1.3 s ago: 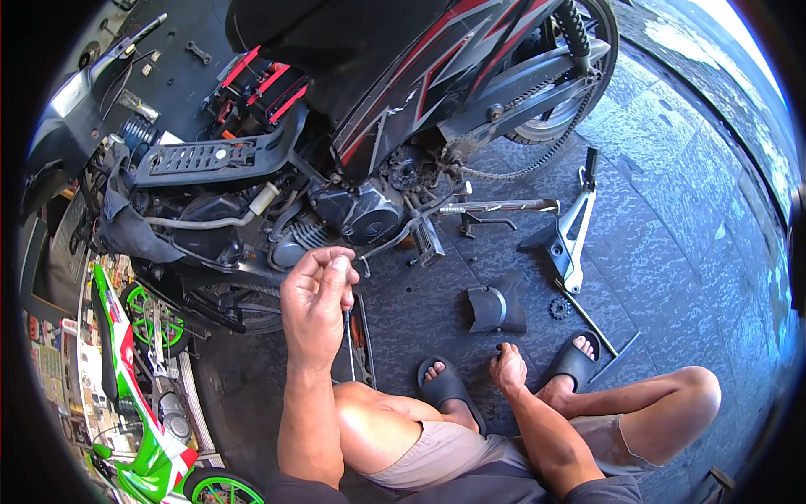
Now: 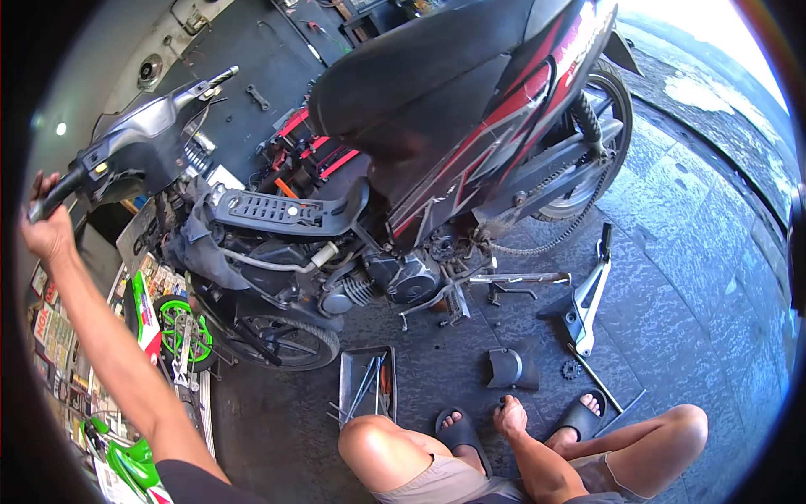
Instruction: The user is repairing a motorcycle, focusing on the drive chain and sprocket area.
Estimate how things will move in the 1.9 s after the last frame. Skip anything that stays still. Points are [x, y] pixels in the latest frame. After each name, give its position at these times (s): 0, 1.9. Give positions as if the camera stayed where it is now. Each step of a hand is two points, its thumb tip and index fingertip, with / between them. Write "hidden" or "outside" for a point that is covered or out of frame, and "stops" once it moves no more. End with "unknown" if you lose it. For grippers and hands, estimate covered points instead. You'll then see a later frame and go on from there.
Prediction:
small dark front sprocket: [504, 402] [461, 333]
right hand: [499, 409]/[505, 401] [482, 309]/[453, 323]

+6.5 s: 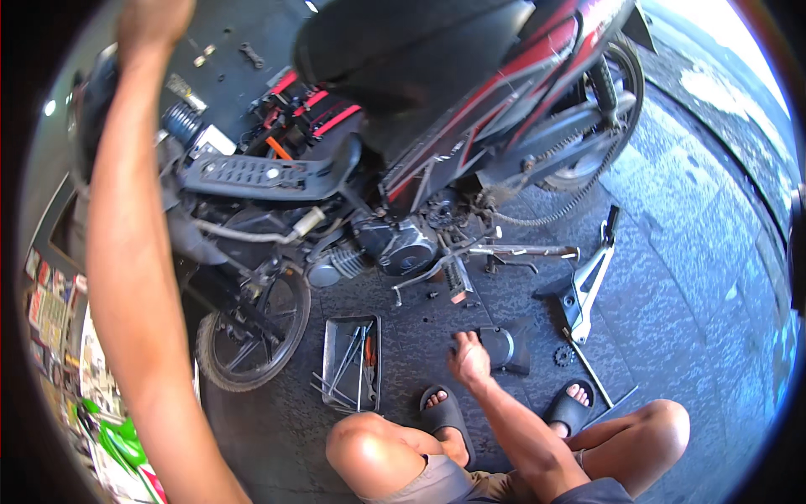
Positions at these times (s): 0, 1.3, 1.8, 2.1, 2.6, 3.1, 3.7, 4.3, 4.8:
small dark front sprocket: [456, 345] [531, 330] [531, 325] [532, 322] stops
left hand: outside [511, 370]/[516, 333] [522, 362]/[518, 338] stops
right hand: [451, 351]/[457, 337] [530, 354]/[526, 311] [530, 331]/[530, 321] [530, 332]/[535, 323] stops

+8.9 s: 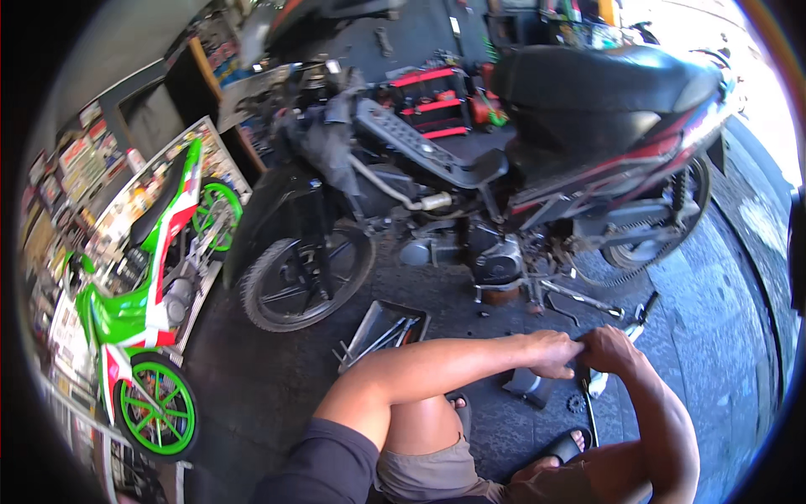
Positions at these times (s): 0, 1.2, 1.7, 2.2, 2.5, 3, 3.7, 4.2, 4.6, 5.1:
left hand: [569, 374]/[567, 353] [557, 375]/[557, 358] stops
right hand: [581, 356]/[582, 353] [564, 358]/[571, 358] stops

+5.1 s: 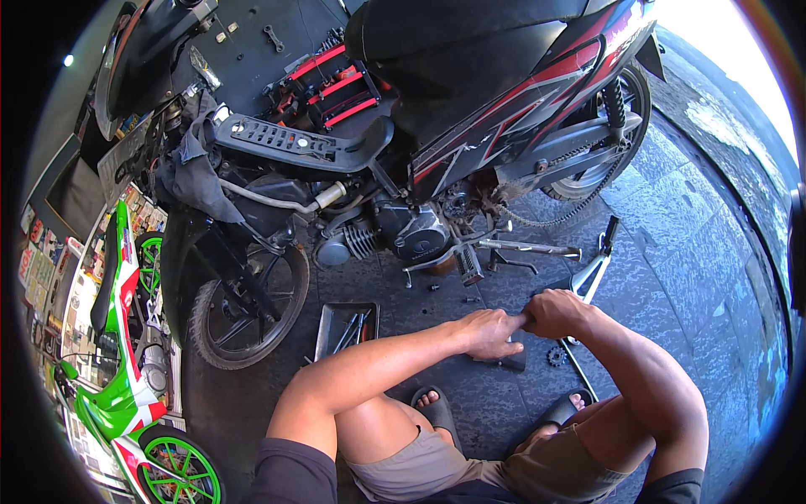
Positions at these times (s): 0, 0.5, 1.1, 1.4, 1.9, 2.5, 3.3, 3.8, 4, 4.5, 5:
small dark front sprocket: [528, 310] [530, 311] [531, 312] [531, 312] [533, 311] [527, 311] [527, 311] [491, 240] [476, 221] [459, 211] [458, 213]
left hand: [516, 346]/[520, 321] [518, 346]/[519, 323] [519, 345]/[520, 322] [519, 346]/[518, 325] [519, 344]/[524, 320] [515, 346]/[519, 322] [515, 346]/[520, 319] [488, 432]/[514, 371] [477, 406]/[484, 354] [462, 388]/[464, 342] [461, 389]/[459, 341]
right hand: [525, 326]/[533, 323] [530, 327]/[534, 323] [531, 326]/[534, 321] [533, 327]/[533, 321] [534, 323]/[538, 319] [526, 325]/[534, 321] [526, 325]/[535, 320] [486, 245]/[492, 252] [468, 217]/[473, 224] [458, 207]/[466, 218] [463, 203]/[459, 218]

